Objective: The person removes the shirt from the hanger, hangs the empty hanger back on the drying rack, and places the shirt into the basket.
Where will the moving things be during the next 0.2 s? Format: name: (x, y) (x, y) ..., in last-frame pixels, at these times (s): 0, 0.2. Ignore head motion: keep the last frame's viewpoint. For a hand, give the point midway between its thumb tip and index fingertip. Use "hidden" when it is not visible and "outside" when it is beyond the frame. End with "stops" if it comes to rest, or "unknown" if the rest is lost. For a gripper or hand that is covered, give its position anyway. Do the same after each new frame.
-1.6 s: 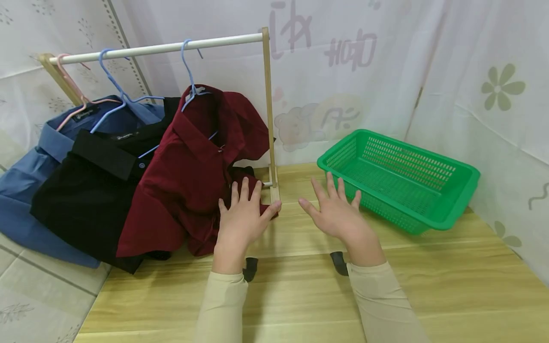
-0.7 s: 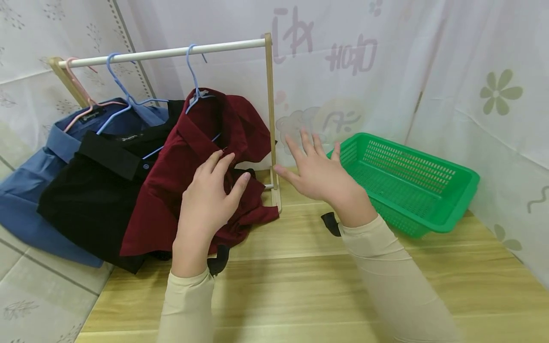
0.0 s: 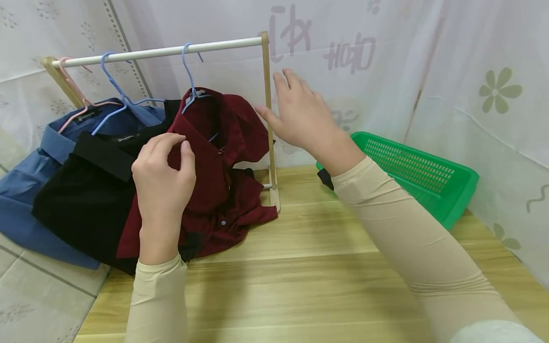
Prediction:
right hand: (276, 89) (269, 70)

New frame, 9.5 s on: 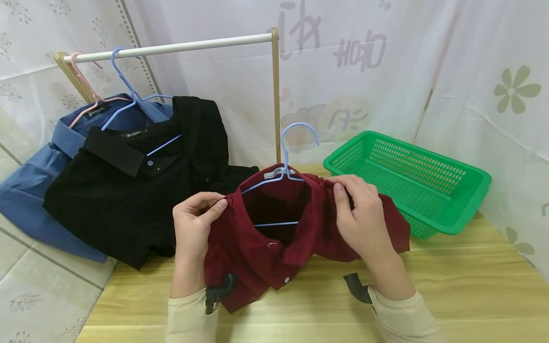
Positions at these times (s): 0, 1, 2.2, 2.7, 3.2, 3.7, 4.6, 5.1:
dark red collared shirt: (296, 240) (292, 239) (298, 241) (300, 241) (299, 238) (298, 234) (298, 229) (298, 226)
light blue plastic hanger: (286, 177) (278, 175) (295, 182) (297, 181) (305, 184) (305, 183) (302, 177) (307, 175)
left hand: (233, 199) (228, 200) (244, 204) (241, 207) (224, 208) (218, 208) (236, 199) (214, 196)
right hand: (343, 183) (346, 184) (334, 186) (343, 187) (354, 187) (358, 184) stops

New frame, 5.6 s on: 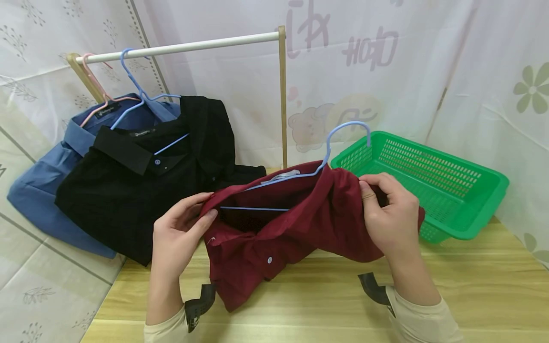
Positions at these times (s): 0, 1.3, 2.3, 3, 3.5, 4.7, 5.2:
dark red collared shirt: (302, 227) (296, 219) (293, 243) (299, 248) (302, 247) (299, 249) (296, 247)
light blue plastic hanger: (321, 172) (329, 169) (308, 185) (284, 192) (285, 191) (287, 202) (280, 203)
left hand: (221, 204) (215, 200) (245, 202) (247, 208) (253, 209) (253, 214) (246, 214)
right hand: (369, 182) (363, 186) (353, 193) (336, 202) (319, 195) (325, 208) (327, 208)

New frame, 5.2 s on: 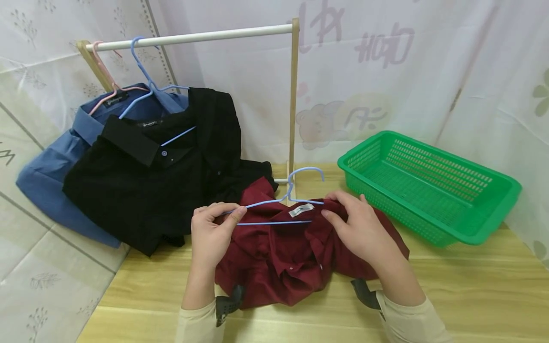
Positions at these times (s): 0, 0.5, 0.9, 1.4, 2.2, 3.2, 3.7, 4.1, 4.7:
light blue plastic hanger: (287, 200) (281, 197) (269, 195) (253, 192) (233, 191) (207, 168) (212, 163) (208, 157) (197, 120)
left hand: (253, 210) (246, 209) (236, 208) (221, 207) (202, 206) (187, 200) (190, 194) (184, 188) (157, 143)
right hand: (335, 208) (342, 207) (348, 206) (352, 205) (353, 210) (319, 249) (315, 259) (323, 248) (333, 215)

